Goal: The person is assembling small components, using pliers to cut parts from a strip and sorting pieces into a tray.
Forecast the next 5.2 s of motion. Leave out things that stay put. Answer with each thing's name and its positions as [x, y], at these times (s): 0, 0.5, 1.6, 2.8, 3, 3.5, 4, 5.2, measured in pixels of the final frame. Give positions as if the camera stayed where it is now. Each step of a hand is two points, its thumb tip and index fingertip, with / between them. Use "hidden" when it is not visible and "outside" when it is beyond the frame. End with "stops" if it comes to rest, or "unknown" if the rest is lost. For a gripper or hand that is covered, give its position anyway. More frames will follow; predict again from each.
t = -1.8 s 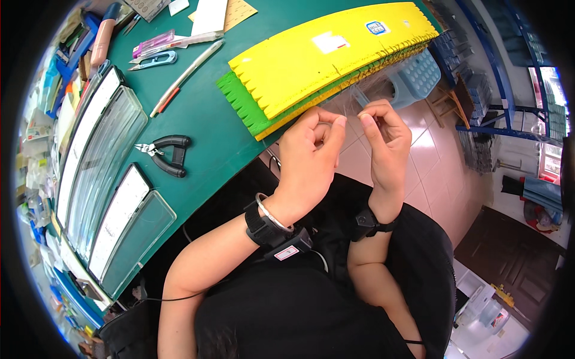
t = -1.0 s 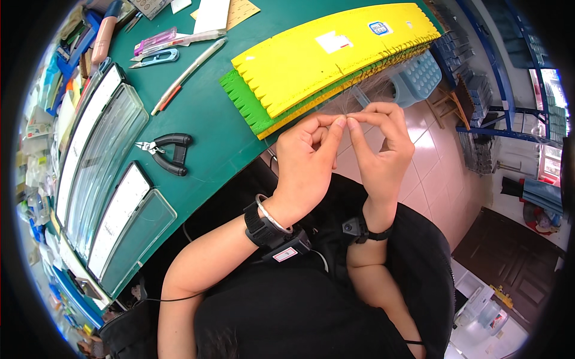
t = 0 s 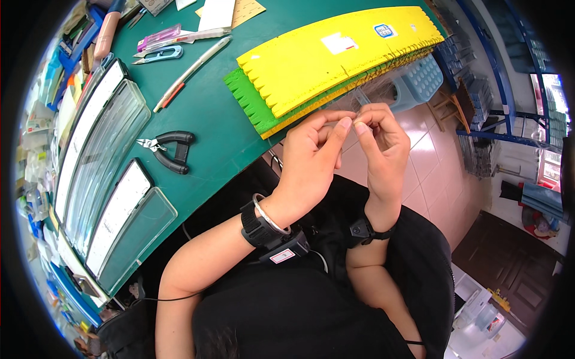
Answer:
thin clear fishing line: [354, 118] [358, 116] [358, 107] [360, 102] [359, 104] [357, 107] [359, 109] [361, 119]
left hand: [349, 122]/[353, 119] [347, 120]/[351, 118] [355, 123]/[355, 106] [355, 126]/[346, 109] [361, 118]/[354, 112] [350, 112]/[350, 117] [351, 116]/[352, 117] [350, 126]/[350, 122]
right hand: [355, 128]/[357, 123] [359, 131]/[363, 126] [360, 115]/[364, 107] [361, 107]/[367, 103] [361, 108]/[366, 104] [363, 110]/[367, 107] [362, 114]/[364, 108] [402, 143]/[394, 137]

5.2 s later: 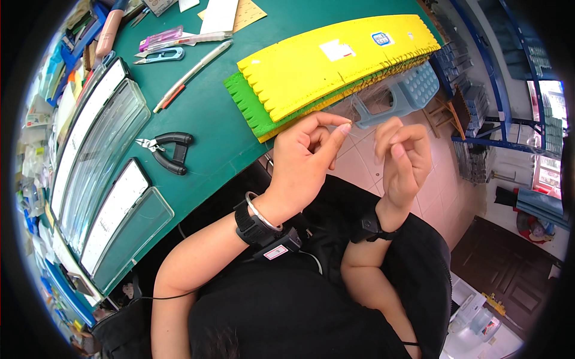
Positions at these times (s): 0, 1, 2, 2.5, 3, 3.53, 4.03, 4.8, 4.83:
thin clear fishing line: [358, 124] [347, 130] [362, 130] [360, 133] [360, 131] [347, 131] [345, 133] [351, 128] [353, 127]
left hand: [346, 131]/[347, 127] [334, 144]/[335, 135] [348, 137]/[347, 130] [339, 145]/[341, 154] [336, 161]/[335, 164] [327, 170]/[323, 174] [320, 174]/[317, 177] [323, 175]/[315, 176] [321, 178]/[314, 179]
right hand: [397, 148]/[389, 143] [356, 138]/[355, 131] [365, 135]/[370, 131] [367, 128]/[375, 124] [376, 121]/[377, 118] [352, 130]/[356, 125] [352, 130]/[354, 129] [350, 130]/[353, 128] [356, 125]/[358, 124]

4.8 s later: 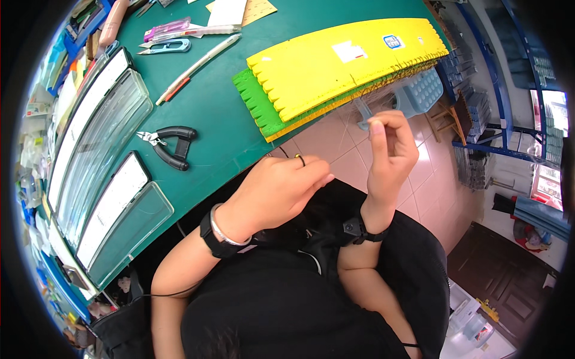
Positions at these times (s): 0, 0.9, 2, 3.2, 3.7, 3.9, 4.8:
thin clear fishing line: [358, 128] [344, 127] [357, 126] [353, 129] [355, 133] [340, 128] [328, 126]
left hand: [324, 179]/[317, 179] [310, 192]/[312, 189] [319, 165]/[312, 166] [312, 186]/[306, 184] [301, 189]/[294, 189] [292, 184]/[286, 188] [292, 186]/[285, 187]
right hand: [361, 127]/[364, 126] [348, 117]/[349, 118] [371, 122]/[369, 124] [361, 129]/[367, 128] [380, 127]/[384, 124] [341, 129]/[355, 119] [334, 122]/[334, 123]

